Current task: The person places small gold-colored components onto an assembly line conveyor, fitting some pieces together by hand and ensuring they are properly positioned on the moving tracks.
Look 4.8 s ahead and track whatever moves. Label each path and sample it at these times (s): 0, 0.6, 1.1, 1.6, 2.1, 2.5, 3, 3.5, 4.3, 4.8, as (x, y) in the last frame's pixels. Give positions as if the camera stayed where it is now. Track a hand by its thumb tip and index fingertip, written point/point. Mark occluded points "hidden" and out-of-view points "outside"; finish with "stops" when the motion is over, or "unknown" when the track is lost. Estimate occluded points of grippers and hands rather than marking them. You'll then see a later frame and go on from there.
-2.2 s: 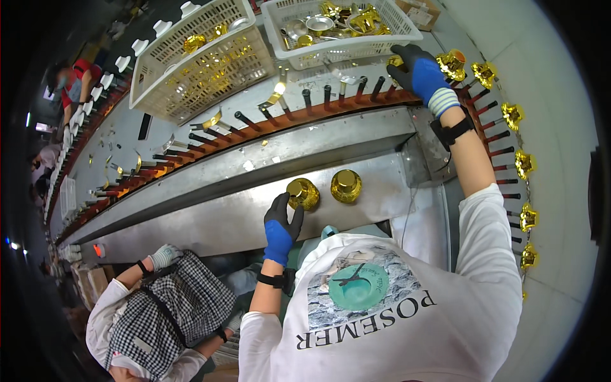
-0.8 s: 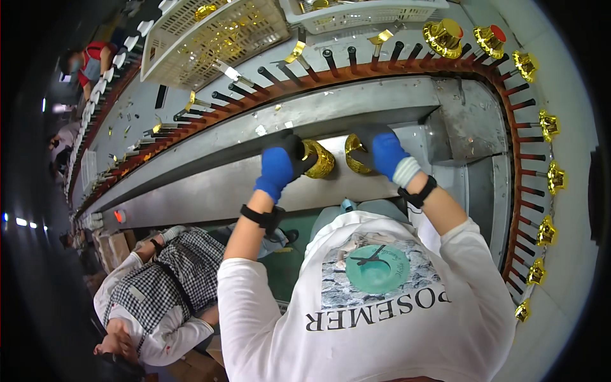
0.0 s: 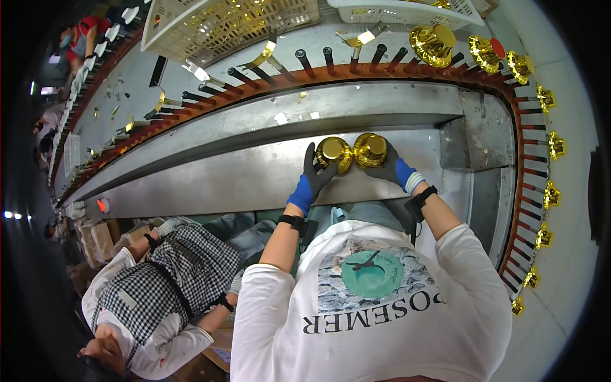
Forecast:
stack of gold cups: (334, 155) (227, 166) (217, 165) hidden hidden hidden hidden hidden hidden hidden
stack of gold cups: (370, 150) (252, 155) (254, 168) stops
gold flared cup: (432, 44) (432, 44) (432, 44) (354, 64) (368, 146) (396, 151) hidden hidden hidden hidden
gold flared cup: (486, 53) (486, 53) (486, 53) (411, 58) (401, 146) (440, 151) hidden hidden hidden hidden
gold flared cup: hidden (478, 37) (478, 37) (478, 37) (478, 37) (427, 36) (389, 143) (389, 149) hidden hidden
gold flared cup: hidden hidden (529, 63) (529, 63) (529, 63) (485, 49) (425, 142) (427, 147) hidden hidden
gold flared cup: hidden hidden hidden (551, 70) (551, 70) (551, 70) (551, 70) (551, 70) (385, 152) (398, 156)
gold flared cup: hidden hidden hidden hidden (560, 83) (560, 83) (560, 83) (560, 83) (432, 153) (435, 154)
left hand: (332, 162)/(312, 141) (238, 171)/(229, 161) (295, 149)/(286, 123) (340, 81)/(328, 51) (371, 154)/(360, 130) (399, 32)/outside (382, 142)/(373, 125) (396, 131)/(387, 101) (371, 150)/(363, 132) (419, 114)/(414, 81)
right hand: (363, 166)/(368, 137) (260, 170)/(265, 136) (349, 52)/(344, 18) (401, 74)/(398, 52) (399, 145)/(402, 134) (445, 31)/(450, 7) (415, 141)/(414, 124) (429, 131)/(432, 105) (421, 146)/(421, 129) (465, 92)/(478, 74)

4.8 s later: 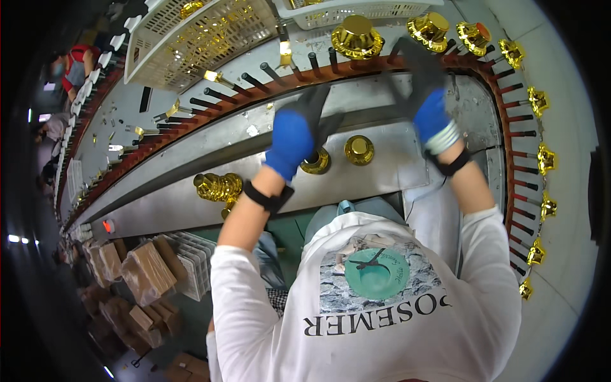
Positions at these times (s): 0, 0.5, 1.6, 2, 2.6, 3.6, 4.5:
gold flared cup: (357, 38) (321, 89) (294, 174) hidden hidden hidden hidden
gold flared cup: (429, 32) (380, 66) (345, 164) hidden hidden hidden hidden
gold flared cup: (474, 37) (474, 37) (344, 44) (314, 156) (327, 155) hidden hidden
gold flared cup: (511, 53) (511, 53) (408, 34) (354, 149) (373, 147) hidden hidden
gold flared cup: hidden hidden (472, 31) (472, 31) (421, 26) (325, 153) (341, 141)
gold flared cup: hidden hidden (511, 44) (511, 44) (475, 36) (370, 141) (370, 141)
gold flared cup: hidden hidden hidden hidden (510, 45) (510, 45) (363, 87)
gold flared cup: hidden hidden hidden hidden (539, 81) (539, 81) (429, 88)
left hand: (339, 113)/(326, 81) (329, 96)/(317, 70) (359, 46)/(344, 32) (318, 150)/(307, 131) (427, 37)/(414, 9) (329, 146)/(315, 119) (363, 95)/(353, 68)
right hand: (390, 77)/(400, 52) (376, 72)/(376, 48) (405, 22)/(410, 6) (352, 147)/(346, 126) (457, 19)/(463, 5) (371, 130)/(371, 101) (424, 96)/(425, 69)

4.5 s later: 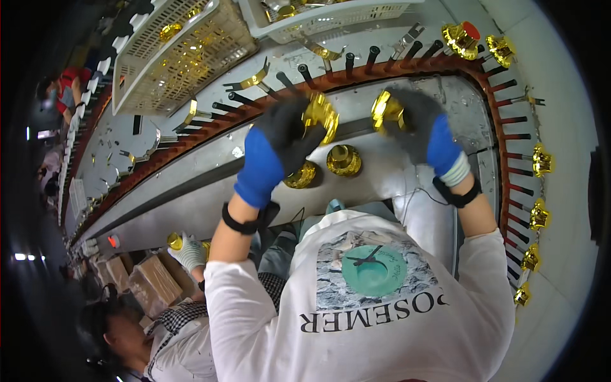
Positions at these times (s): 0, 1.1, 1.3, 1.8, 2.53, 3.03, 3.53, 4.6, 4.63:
gold flared cup: (321, 117) (298, 179) hidden hidden hidden hidden hidden hidden hidden
gold flared cup: (387, 112) (334, 163) (334, 163) hidden hidden hidden hidden hidden hidden
gold flared cup: (461, 39) (385, 45) (374, 73) (290, 174) hidden hidden hidden hidden hidden
gold flared cup: (501, 51) (434, 42) (429, 64) (320, 167) hidden hidden hidden hidden hidden
stack of gold cups: hidden hidden (301, 179) (301, 179) (284, 173) (216, 199) (195, 212) hidden hidden
stack of gold cups: hidden hidden (338, 166) (338, 166) (318, 161) (229, 186) (202, 201) hidden hidden
gold flared cup: hidden hidden hidden hidden hidden hidden hidden (284, 90) (285, 102)
gold flared cup: hidden hidden hidden hidden hidden hidden hidden (343, 77) (339, 94)
left hand: (321, 125)/(310, 98) (404, 45)/(382, 24) (376, 84)/(357, 51) (297, 163)/(281, 157) (278, 178)/(260, 162) (209, 202)/(201, 190) (189, 219)/(182, 217) (291, 98)/(277, 73) (287, 106)/(271, 80)
right hand: (389, 116)/(388, 87) (430, 29)/(437, 14) (427, 74)/(427, 46) (318, 161)/(312, 144) (317, 175)/(315, 147) (233, 200)/(230, 178) (212, 212)/(207, 184) (346, 88)/(342, 67) (342, 102)/(338, 80)

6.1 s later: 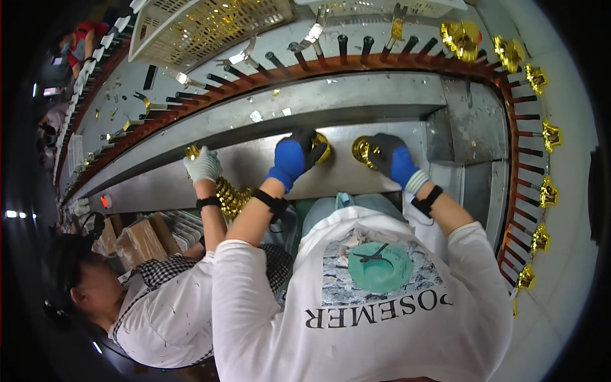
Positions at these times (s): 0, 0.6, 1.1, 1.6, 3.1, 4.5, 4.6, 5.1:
gold flared cup: (460, 40) (460, 40) (362, 64) (323, 149) hidden hidden hidden hidden
gold flared cup: (508, 53) (508, 53) (445, 69) hidden hidden hidden hidden hidden
gold flared cup: hidden (511, 56) (511, 56) (511, 56) (326, 149) hidden hidden hidden
gold flared cup: hidden hidden (518, 58) (518, 58) (376, 149) hidden hidden hidden
gold flared cup: hidden hidden hidden hidden hidden (360, 122) (356, 121) (193, 101)
left hand: (323, 142)/(316, 129) (379, 96)/(369, 58) (368, 77)/(353, 46) (327, 152)/(312, 128) (326, 153)/(312, 125) (277, 136)/(253, 116) (278, 134)/(254, 113) (192, 99)/(174, 86)
right hand: (369, 150)/(367, 138) (437, 49)/(451, 29) (441, 72)/(448, 53) (359, 150)/(352, 131) (369, 143)/(368, 122) (356, 92)/(370, 57) (354, 93)/(368, 59) (220, 94)/(212, 66)

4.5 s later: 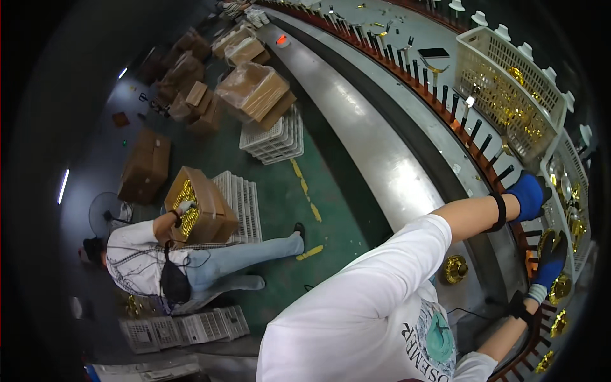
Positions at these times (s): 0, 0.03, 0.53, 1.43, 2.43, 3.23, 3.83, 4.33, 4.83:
gold flared cup: hidden hidden (532, 136) (504, 240) hidden hidden hidden hidden hidden
gold flared cup: (548, 243) (547, 241) (550, 166) (520, 264) hidden hidden hidden hidden hidden
gold flared cup: hidden hidden hidden (558, 208) (493, 234) (508, 238) hidden hidden hidden
gold flared cup: hidden hidden hidden (571, 244) (504, 262) (525, 268) hidden hidden hidden
gold flared cup: hidden hidden hidden (578, 275) (578, 275) (531, 235) (523, 241) (523, 241) hidden
gold flared cup: hidden hidden hidden hidden hidden (540, 265) (527, 268) (527, 268) hidden
gold flared cup: hidden hidden hidden hidden hidden hidden hidden (554, 223) (492, 228)
gold flared cup: hidden hidden hidden hidden hidden hidden hidden (564, 257) (503, 257)
left hand: (540, 210)/(541, 194) (539, 210)/(540, 193) (528, 148)/(530, 133) (518, 233)/(527, 216) (498, 235)/(505, 220) (523, 232)/(530, 219) (539, 244)/(553, 228) (559, 236)/(568, 222) (500, 230)/(509, 215)
right hand: (553, 233)/(563, 230) (553, 233)/(562, 230) (539, 169)/(548, 160) (532, 256)/(547, 249) (506, 261)/(516, 253) (535, 266)/(546, 258) (563, 260)/(574, 259) (563, 261)/(573, 257) (502, 257)/(518, 249)

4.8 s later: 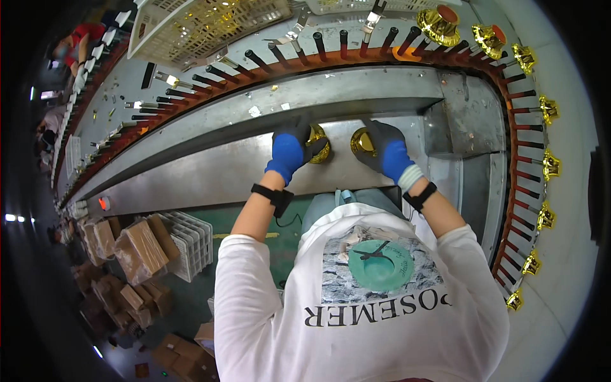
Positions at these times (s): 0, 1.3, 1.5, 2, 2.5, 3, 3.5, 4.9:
stack of gold cups: (318, 150) (214, 156) (211, 160) stops
stack of gold cups: (365, 150) (236, 151) (234, 152) (234, 152) (234, 152) (234, 152) hidden hidden
gold flared cup: hidden (345, 21) (345, 21) (247, 37) (311, 137) (316, 140) (316, 140) hidden
gold flared cup: hidden (407, 21) (407, 21) (295, 22) (356, 140) (369, 141) (369, 141) hidden
gold flared cup: hidden hidden (362, 5) (362, 5) (362, 5) (362, 5) (249, 39) hidden
gold flared cup: hidden hidden hidden hidden outside outside outside (315, 140)
gold flared cup: hidden hidden hidden hidden (525, 26) (525, 26) (525, 26) (361, 135)
left hand: (323, 136)/(311, 111) (202, 160)/(200, 152) (184, 171)/(183, 170) (237, 29)/(222, 11) (312, 139)/(309, 122) (324, 83)/(305, 51) (258, 30)/(245, 16) (321, 144)/(317, 126)
right hand: (361, 148)/(365, 117) (217, 145)/(225, 132) (218, 144)/(225, 134) (276, 20)/outside (353, 137)/(353, 119) (379, 50)/(383, 21) (307, 16)/outside (360, 140)/(363, 121)

